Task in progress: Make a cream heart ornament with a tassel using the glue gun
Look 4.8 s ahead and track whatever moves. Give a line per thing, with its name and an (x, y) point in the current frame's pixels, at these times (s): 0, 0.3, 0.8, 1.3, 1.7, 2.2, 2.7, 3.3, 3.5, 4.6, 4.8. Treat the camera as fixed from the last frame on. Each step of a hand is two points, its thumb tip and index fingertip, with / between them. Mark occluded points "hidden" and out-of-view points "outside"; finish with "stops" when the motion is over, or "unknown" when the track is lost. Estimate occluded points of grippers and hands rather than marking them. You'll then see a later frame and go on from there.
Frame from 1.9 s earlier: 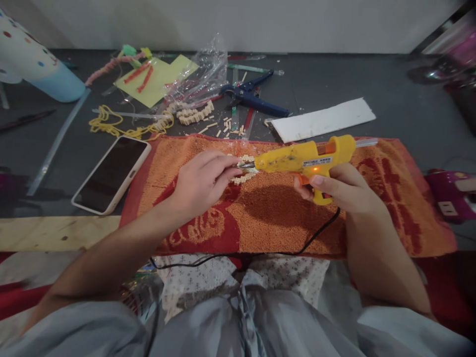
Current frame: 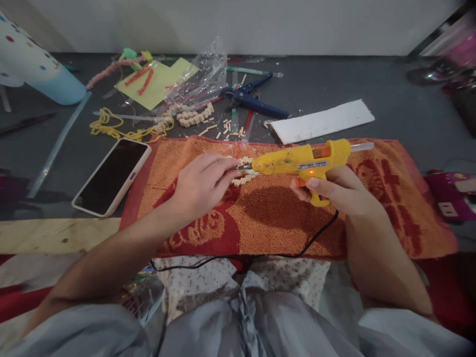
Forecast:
yellow glue gun: (306, 164) (311, 163) (307, 163) (307, 163) (309, 162) (305, 162) (313, 160) (315, 161) (323, 159) (328, 150) (298, 163)
small bundle of cream sticks: (249, 173) (249, 172) (249, 172) (249, 171) (249, 171) (249, 172) (241, 165) (240, 165) (240, 165) (243, 169) (243, 170)
right hand: (306, 181)/(298, 195) (309, 182)/(300, 194) (304, 182)/(304, 199) (305, 181)/(305, 200) (306, 181)/(303, 197) (306, 180)/(302, 196) (312, 179)/(303, 195) (313, 181)/(301, 195) (318, 179)/(300, 189) (314, 173)/(311, 162) (300, 177)/(297, 156)

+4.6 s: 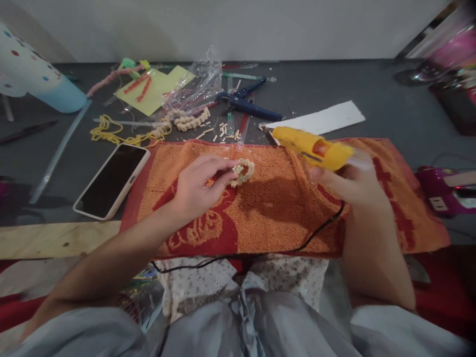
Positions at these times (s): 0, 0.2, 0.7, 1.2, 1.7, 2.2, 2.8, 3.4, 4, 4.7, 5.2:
yellow glue gun: (316, 150) (292, 163) (289, 158) (295, 148) stops
left hand: (235, 173)/(237, 166) (236, 172)/(238, 167) (239, 177)/(243, 170) (240, 177)/(242, 171) (239, 179)/(242, 175) (241, 179)/(243, 175) (243, 183)/(242, 170) (240, 178)/(233, 177) (237, 173)/(234, 168) (240, 174)/(234, 168) (237, 174)/(237, 167)
right hand: (306, 172)/(303, 162) (295, 177)/(291, 157) (291, 169)/(290, 150) (242, 182)/(247, 182) (249, 176)/(251, 183) (247, 179)/(245, 179) (240, 182)/(243, 181) (240, 182)/(243, 180) (239, 177)/(239, 175) (241, 176)/(238, 177) (242, 176)/(239, 172)

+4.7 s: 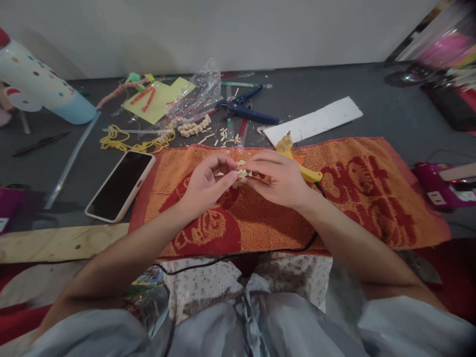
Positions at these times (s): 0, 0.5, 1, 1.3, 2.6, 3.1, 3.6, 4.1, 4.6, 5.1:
yellow glue gun: (288, 150) (288, 150) (288, 150) (288, 150) (288, 150) (288, 150) (288, 150) (288, 150) (293, 159) (330, 133)
left hand: (240, 173)/(235, 169) (238, 173)/(238, 167) (242, 172)/(240, 167) (243, 177)/(246, 165) unknown
right hand: (242, 176)/(239, 177) (242, 176)/(240, 172) (243, 175)/(237, 172) (242, 180)/(238, 177) (241, 180)/(238, 180) (241, 179)/(242, 183) (242, 181)/(239, 170) (292, 167)/(296, 160) (294, 167)/(295, 156) (316, 144)/(308, 155)

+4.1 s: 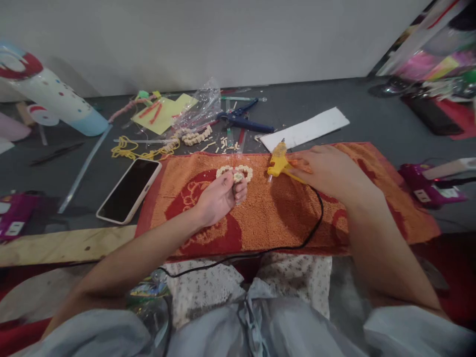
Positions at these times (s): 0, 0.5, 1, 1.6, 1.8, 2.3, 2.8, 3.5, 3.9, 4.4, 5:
yellow glue gun: (281, 161) (285, 159) (304, 132) (296, 167) stops
left hand: (239, 172)/(236, 183) (241, 177)/(239, 186) (236, 172)/(233, 185) (230, 168)/(232, 178) stops
right hand: (287, 170)/(290, 163) (289, 171)/(290, 161) (304, 148)/(299, 158) (298, 181)/(292, 197) (295, 183)/(292, 198) (293, 185)/(294, 203) stops

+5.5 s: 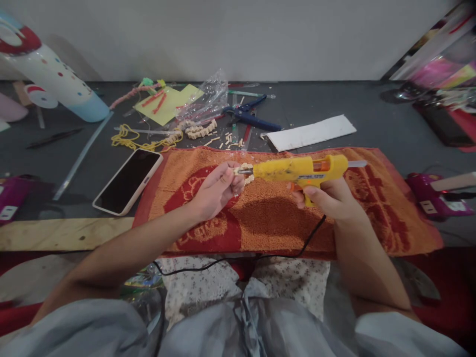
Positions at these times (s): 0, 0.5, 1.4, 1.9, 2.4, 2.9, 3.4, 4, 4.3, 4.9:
yellow glue gun: (306, 172) (309, 171) (308, 171) (309, 171) (307, 171) (306, 172) (328, 152) (297, 160) (298, 161) (300, 150)
small bundle of cream sticks: (237, 171) (238, 172) (238, 173) (239, 172) (239, 173) (239, 173) (236, 172) (244, 180) (249, 188) (251, 189)
left hand: (237, 166)/(238, 173) (237, 166)/(239, 175) (239, 169)/(241, 173) (239, 171)/(241, 174) (239, 172)/(240, 174) (239, 172)/(240, 175) (237, 173)/(241, 176) (243, 180)/(245, 177) (248, 195)/(247, 184) (251, 194)/(251, 187)
right hand: (304, 189)/(301, 206) (307, 188)/(301, 203) (307, 187)/(300, 201) (307, 188)/(295, 198) (306, 188)/(298, 200) (306, 191)/(296, 200) (311, 172)/(313, 171) (296, 170)/(303, 156) (303, 160)/(301, 153) (268, 176)/(247, 186)

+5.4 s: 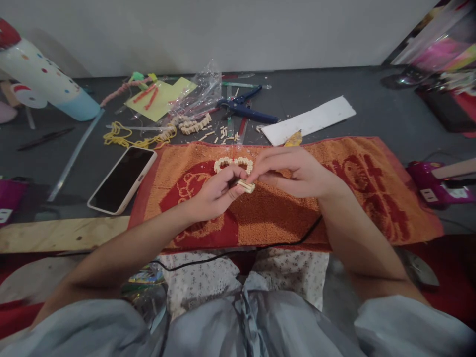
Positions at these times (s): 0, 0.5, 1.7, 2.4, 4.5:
right hand: (258, 178)/(249, 187) (261, 177)/(257, 184) (251, 176)/(248, 173) (300, 114)/(297, 125) (317, 107)/(312, 126)

